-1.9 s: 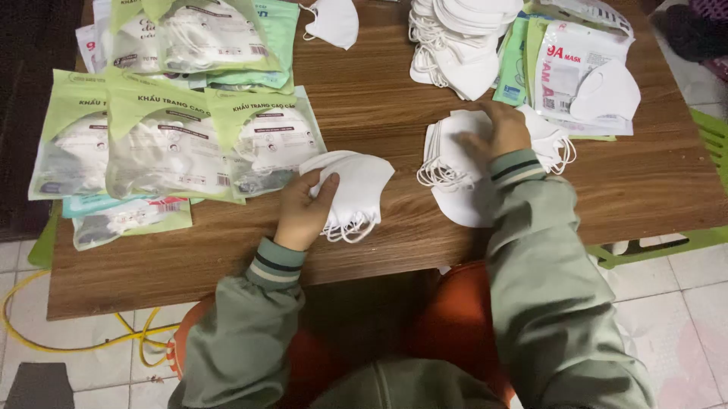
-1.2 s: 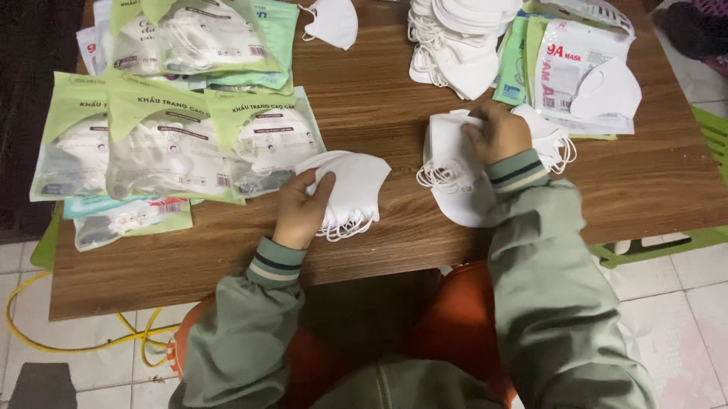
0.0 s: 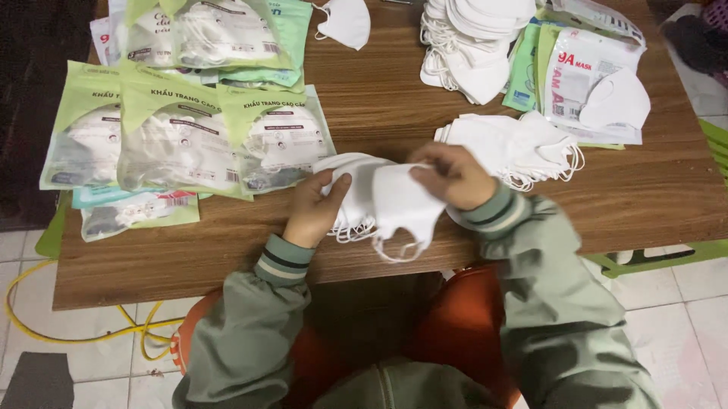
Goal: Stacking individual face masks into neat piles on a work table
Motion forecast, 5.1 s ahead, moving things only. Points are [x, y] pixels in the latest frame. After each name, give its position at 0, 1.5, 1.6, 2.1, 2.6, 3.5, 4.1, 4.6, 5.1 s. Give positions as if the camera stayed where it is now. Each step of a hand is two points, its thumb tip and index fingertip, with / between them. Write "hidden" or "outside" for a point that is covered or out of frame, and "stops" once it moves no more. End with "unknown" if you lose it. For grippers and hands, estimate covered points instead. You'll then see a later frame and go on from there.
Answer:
stack of white face masks: [353, 193] [367, 197] [365, 195] [362, 201] [369, 202] [373, 202] [365, 195] [367, 203] [375, 203]
white face mask: [406, 204] [374, 197] [372, 196] hidden hidden hidden hidden hidden hidden
white face mask: hidden [462, 150] [461, 148] [398, 202] [391, 205] [382, 203] [369, 195] hidden hidden
white face mask: hidden hidden hidden [470, 142] [470, 142] [458, 150] [426, 194] [386, 207] [386, 207]
left hand: [345, 176]/[342, 176] [346, 179]/[347, 177] [346, 178]/[347, 178] [361, 181]/[363, 180] [361, 179]/[369, 184] [361, 187]/[361, 183] [360, 184]/[357, 181] [357, 178]/[365, 189] [373, 188]/[368, 189]
right hand: [413, 177]/[409, 164] [477, 134]/[479, 126] [473, 131]/[480, 124] [398, 182]/[400, 175] [387, 186]/[389, 180] [467, 145]/[476, 127] [434, 172]/[434, 157] [390, 188]/[394, 180] [390, 188]/[392, 175]

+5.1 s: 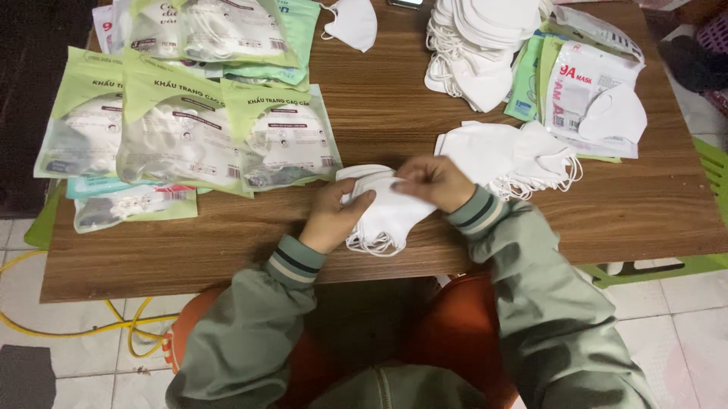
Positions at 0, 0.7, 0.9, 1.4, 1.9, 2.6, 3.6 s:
white face mask: [475, 150] [463, 157] [460, 153] [405, 212] [395, 211] [394, 212] hidden
white face mask: hidden hidden hidden [475, 150] [475, 150] [461, 159] [397, 208]
left hand: [377, 192]/[372, 192] [370, 191]/[368, 188] [365, 186]/[362, 184] [375, 185]/[377, 184] [382, 195]/[374, 187] [380, 199]/[375, 188] [370, 176]/[386, 173]
right hand: [394, 192]/[396, 179] [466, 162]/[477, 133] [469, 136]/[478, 130] [399, 191]/[402, 183] [390, 192]/[393, 185] [458, 169]/[476, 133] [398, 187]/[399, 180]

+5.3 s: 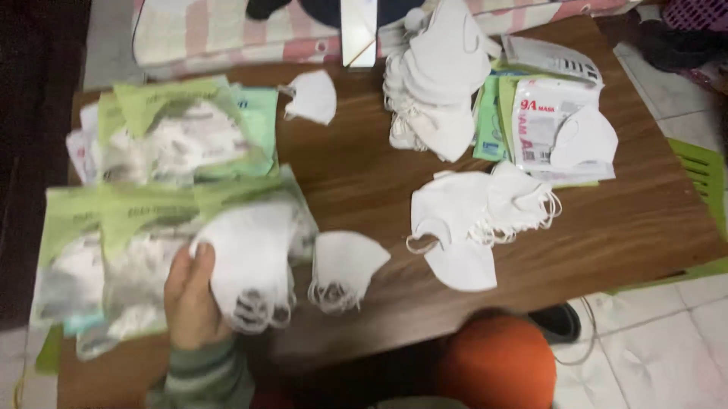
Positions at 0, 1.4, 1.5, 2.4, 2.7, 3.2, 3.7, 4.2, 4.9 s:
stack of white face masks: [248, 259] [326, 276] [333, 275] [347, 276] [360, 286] [364, 288] [363, 278] [367, 275] [355, 269]
small stack of white face masks: [346, 265] [445, 213] [437, 211] stops
white face mask: hidden [448, 206] [446, 204] [397, 277] [374, 286] [373, 287] [367, 277] [370, 274] hidden
left hand: [203, 247]/[192, 243] [289, 257]/[290, 247] [299, 256]/[299, 248] [334, 257]/[335, 248] [332, 259]/[344, 259] [355, 272]/[354, 259] [337, 264]/[339, 256] [347, 257]/[347, 249] [320, 254]/[326, 243]
right hand: [570, 377]/[562, 388] [448, 221]/[463, 181] [449, 217]/[462, 176] [402, 257]/[406, 244] [378, 265]/[383, 257] [375, 262]/[380, 256] [445, 218]/[458, 188] [452, 205]/[453, 195] [448, 215]/[463, 193]

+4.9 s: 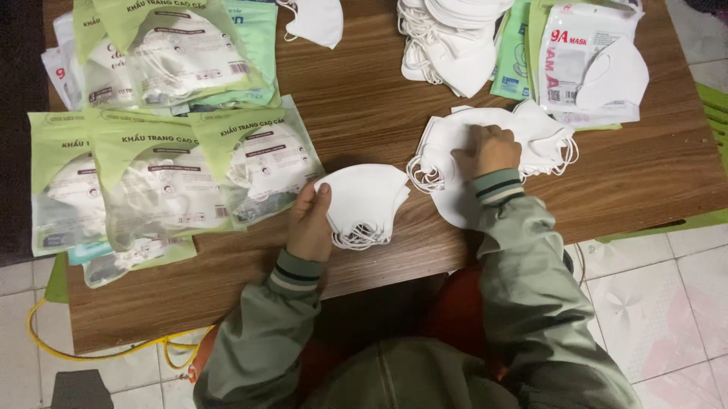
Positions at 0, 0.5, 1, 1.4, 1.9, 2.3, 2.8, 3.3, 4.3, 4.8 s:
white face mask: [448, 145] [443, 153] [385, 215] [374, 206] [370, 201] [365, 202] hidden hidden hidden hidden
white face mask: hidden hidden [446, 144] [446, 144] [450, 144] [427, 181] [374, 219] [352, 203] hidden hidden
white face mask: hidden hidden hidden hidden hidden hidden [450, 144] [442, 146] [387, 213] [361, 209]
left hand: [327, 185]/[332, 175] [331, 185]/[341, 182] [348, 193]/[362, 195] [339, 191]/[347, 188] [332, 195]/[333, 172] [338, 192]/[341, 180] [352, 201]/[352, 199] [322, 181]/[324, 181] [336, 197]/[342, 200] [339, 194]/[340, 194]
right hand: [457, 152]/[475, 129] [457, 143]/[468, 134] [381, 201]/[387, 193] [433, 151]/[447, 128] [467, 143]/[473, 124] [433, 171]/[442, 155] [378, 210]/[380, 197] [455, 153]/[470, 125] [393, 196]/[397, 188] [384, 188]/[388, 180]

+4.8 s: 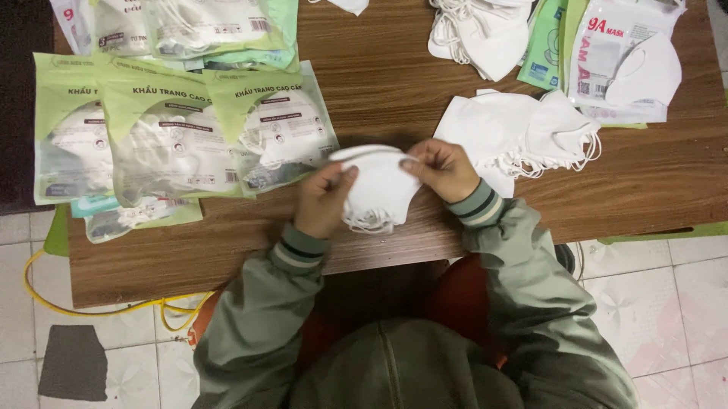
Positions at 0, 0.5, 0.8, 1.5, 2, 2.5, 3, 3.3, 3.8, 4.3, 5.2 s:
stack of white face masks: [374, 185] [299, 147] [326, 160] [359, 176] [358, 177] [356, 178] [360, 184] [373, 190] [374, 189] [373, 189] [365, 176]
small stack of white face masks: hidden [365, 196] [401, 178] [450, 138] [443, 134] stops
white face mask: hidden hidden hidden [450, 134] [447, 133] [449, 135] [394, 181] [382, 192] [380, 188] [379, 188] [370, 174]
left hand: [356, 169]/[356, 168] [252, 135]/[268, 133] [281, 140]/[294, 136] [324, 157]/[332, 155] [325, 158]/[333, 157] [329, 160]/[333, 157] [337, 167]/[343, 166] [353, 169]/[359, 168] [346, 171]/[349, 160] [354, 183]/[360, 164] [355, 176]/[352, 160]
right hand: [401, 167]/[406, 159] [370, 206]/[383, 156] [402, 178]/[412, 141] [459, 145]/[480, 115] [464, 142]/[476, 128] [469, 135]/[479, 123] [403, 170]/[410, 161] [391, 179]/[398, 171] [456, 138]/[468, 111] [463, 142]/[475, 114] [466, 121]/[476, 115]

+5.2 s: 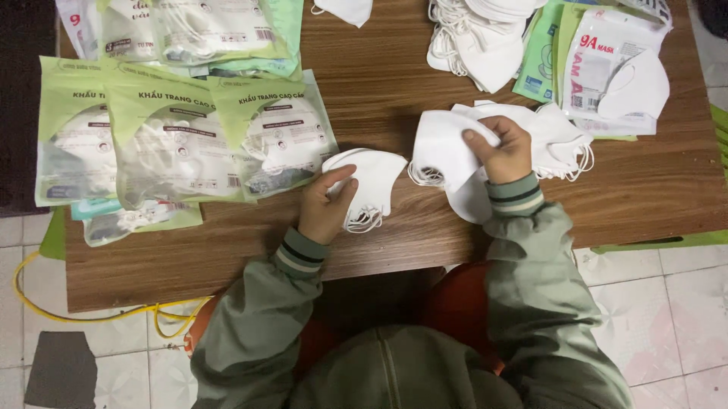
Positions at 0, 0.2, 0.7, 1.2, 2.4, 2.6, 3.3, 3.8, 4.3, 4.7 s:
stack of white face masks: [366, 184] [361, 186] [374, 193] [373, 192] [378, 199] [378, 198] [377, 197] stops
white face mask: [448, 148] [411, 179] [380, 193] [379, 191] hidden hidden hidden hidden hidden hidden
white face mask: hidden hidden hidden [444, 143] [389, 200] [387, 199] [384, 197] stops
left hand: [356, 183]/[353, 168] [362, 181]/[358, 168] [349, 183]/[352, 182] [347, 180]/[350, 182] [359, 186]/[360, 191] [356, 185]/[360, 191] [352, 182]/[355, 188] stops
right hand: [465, 132]/[474, 126] [417, 161]/[425, 154] [420, 152]/[425, 139] [462, 152]/[470, 120] [393, 180]/[397, 176] [397, 179]/[401, 170] [457, 153]/[467, 121] [469, 136]/[472, 114] [461, 149]/[476, 130] [471, 127]/[488, 121]

